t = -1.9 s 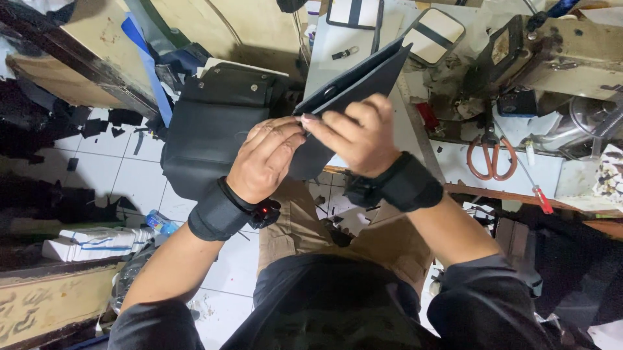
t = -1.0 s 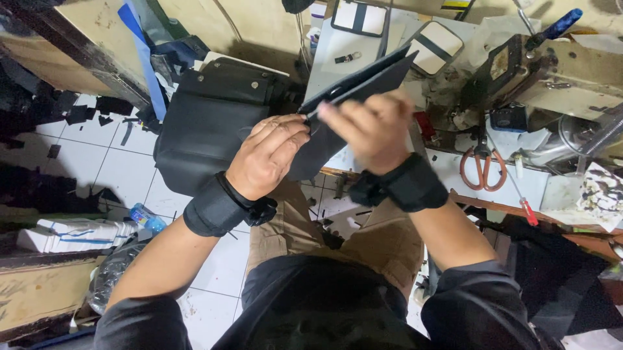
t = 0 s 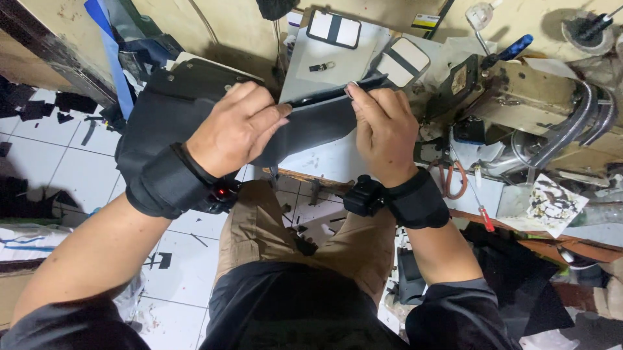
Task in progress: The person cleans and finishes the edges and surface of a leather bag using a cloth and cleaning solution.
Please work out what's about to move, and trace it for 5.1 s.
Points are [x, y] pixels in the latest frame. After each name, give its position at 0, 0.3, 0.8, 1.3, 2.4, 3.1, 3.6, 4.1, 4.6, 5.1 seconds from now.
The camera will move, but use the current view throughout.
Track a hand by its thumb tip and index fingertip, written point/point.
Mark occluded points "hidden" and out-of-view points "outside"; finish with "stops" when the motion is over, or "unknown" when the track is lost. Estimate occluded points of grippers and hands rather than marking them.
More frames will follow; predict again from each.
black leather bag: [311, 122] [314, 121] [314, 115] [315, 117] [323, 118] [319, 120] [329, 117] [322, 123] [325, 117] [322, 126]
left hand: [284, 124]/[290, 107] [297, 123]/[294, 109] [302, 122]/[300, 115] [299, 127]/[299, 118] [296, 129]/[294, 121] [293, 130]/[294, 120] stops
right hand: [355, 103]/[349, 85] [338, 102]/[333, 81] [331, 116]/[322, 96] [349, 101]/[341, 82] [393, 94]/[379, 74] [354, 104]/[342, 88] [391, 83]/[388, 64] [350, 127]/[337, 103] [396, 108]/[385, 84] [353, 111]/[348, 93]

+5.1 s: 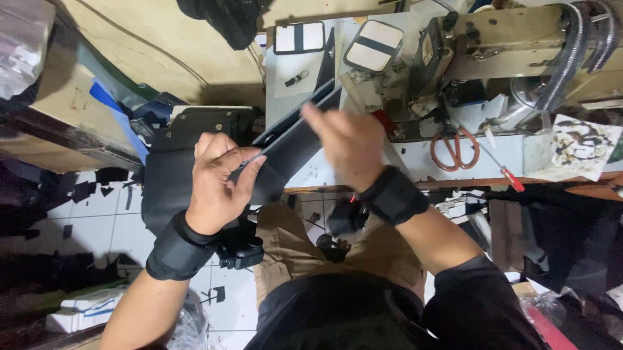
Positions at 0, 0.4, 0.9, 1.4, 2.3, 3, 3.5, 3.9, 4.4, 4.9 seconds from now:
black leather bag: [287, 146] [287, 141] [284, 140] [281, 144] [283, 142] [282, 138] [287, 150] [270, 153] [237, 155] [196, 180]
left hand: [260, 160]/[258, 152] [260, 159]/[257, 150] [258, 159]/[255, 152] [263, 160]/[258, 151] [260, 153]/[252, 149] [253, 168]/[252, 140] [262, 179]/[243, 169] [231, 194]/[246, 159] [219, 164]/[185, 152] [218, 152]/[218, 146]
right hand: [317, 122]/[306, 107] [325, 103]/[317, 86] [337, 100]/[321, 88] [323, 113]/[304, 99] [376, 147]/[368, 121] [386, 147]/[385, 125] [330, 129]/[325, 85] [319, 110]/[321, 86] [290, 116]/[300, 109] [323, 150]/[326, 125]

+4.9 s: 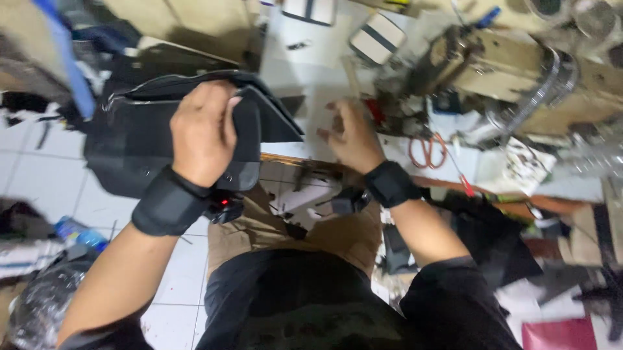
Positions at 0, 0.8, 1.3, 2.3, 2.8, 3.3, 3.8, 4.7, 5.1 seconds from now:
black leather bag: [200, 126] [224, 136] [224, 132] [228, 127] [203, 125] [199, 131] [220, 125] [207, 133] [206, 150]
grey cloth: hidden [389, 81] [397, 91] [287, 99] [266, 114] [295, 120] [335, 99] [295, 136] [293, 136]
left hand: [231, 100]/[234, 93] [290, 140]/[300, 126] [302, 131]/[304, 119] [274, 136]/[280, 109] [240, 142]/[241, 125] [224, 138]/[216, 130] [221, 144]/[211, 136] [238, 175]/[228, 174] [237, 193]/[233, 192]
right hand: [320, 132]/[329, 107] [392, 120]/[394, 90] [396, 99]/[406, 84] [306, 121]/[298, 109] [292, 131]/[280, 120] [293, 140]/[287, 133] [350, 116]/[333, 99] [291, 123]/[294, 117] [283, 141]/[291, 122]

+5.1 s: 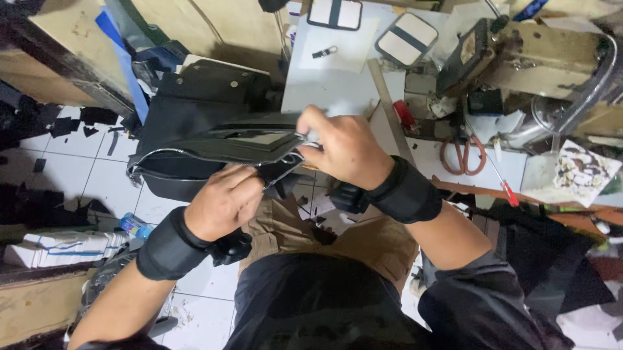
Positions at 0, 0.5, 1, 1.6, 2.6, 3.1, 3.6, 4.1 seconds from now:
black leather bag: [229, 156] [232, 146] [234, 159] [236, 165] [244, 162] [241, 165] [241, 156] [253, 144]
grey cloth: [310, 141] [299, 147] [288, 154] [265, 125] [281, 162] [302, 149] [350, 96] [334, 126]
left hand: [258, 196]/[253, 194] [244, 210]/[245, 207] [272, 180]/[280, 169] [281, 182]/[285, 179] [265, 186]/[263, 182] [269, 192]/[263, 191] [235, 177]/[220, 185] [250, 152]/[242, 146]
right hand: [301, 147]/[307, 128] [347, 123]/[339, 117] [310, 162]/[302, 152] [293, 138]/[278, 116] [299, 154]/[292, 151] [296, 153]/[303, 135] [353, 106]/[355, 93] [332, 128]/[319, 117]

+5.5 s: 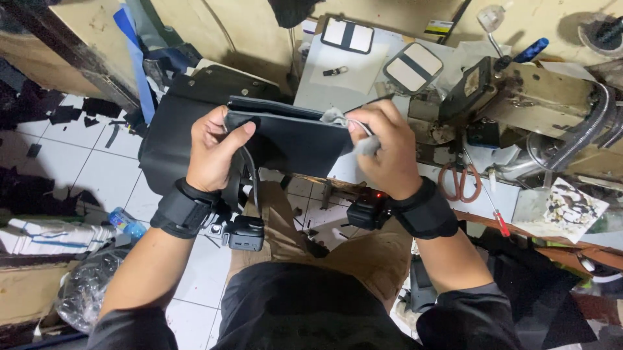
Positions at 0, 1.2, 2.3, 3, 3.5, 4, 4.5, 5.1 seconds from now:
black leather bag: [290, 138] [268, 120] [282, 127] [286, 125] [286, 135] [290, 138] [288, 132] [291, 127]
grey cloth: [352, 131] [390, 101] [365, 127] [311, 102] [279, 117] [284, 111] [271, 105] [361, 119]
left hand: [251, 124]/[251, 121] [267, 114]/[277, 106] [266, 99]/[258, 98] [285, 101]/[273, 81] [282, 112]/[265, 103] [275, 114]/[263, 94] [271, 118]/[260, 64] [260, 119]/[238, 78]
right hand: [352, 125]/[350, 117] [386, 112]/[389, 100] [354, 115]/[363, 112] [330, 103]/[294, 81] [297, 108]/[268, 95] [290, 117]/[272, 89] [292, 99]/[281, 87] [395, 115]/[386, 115]

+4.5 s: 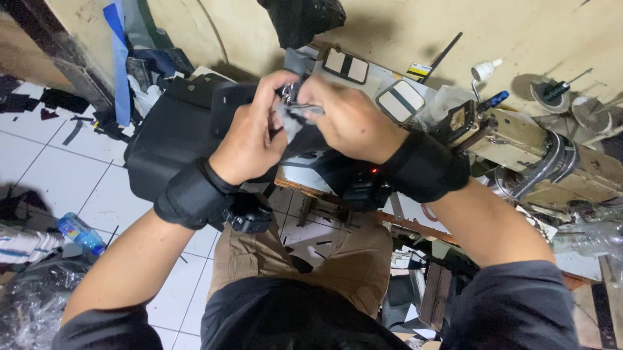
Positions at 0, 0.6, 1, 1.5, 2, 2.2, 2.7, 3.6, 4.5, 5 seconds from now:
black leather bag: [307, 144] [308, 140] [301, 141] [301, 136] [311, 149] [312, 148] [315, 146] [289, 141] [274, 154] [277, 154]
grey cloth: [294, 117] [365, 141] [347, 120] [349, 112] [309, 132] [313, 130] [439, 165] [418, 207] [459, 192] [461, 189]
left hand: [290, 130]/[292, 77] [278, 129]/[265, 88] [293, 128]/[287, 77] [291, 127]/[288, 74] [298, 138]/[307, 81] [303, 137]/[306, 85] [278, 126]/[268, 80] [244, 149]/[231, 119] [229, 163]/[218, 174] [240, 158]/[228, 162]
right hand: [314, 114]/[306, 101] [398, 141]/[389, 140] [355, 112]/[355, 105] [377, 95]/[364, 85] [323, 141]/[317, 120] [333, 153]/[316, 122] [450, 168]/[441, 158] [421, 205]/[426, 196] [474, 206]/[482, 190] [494, 199]/[501, 189]

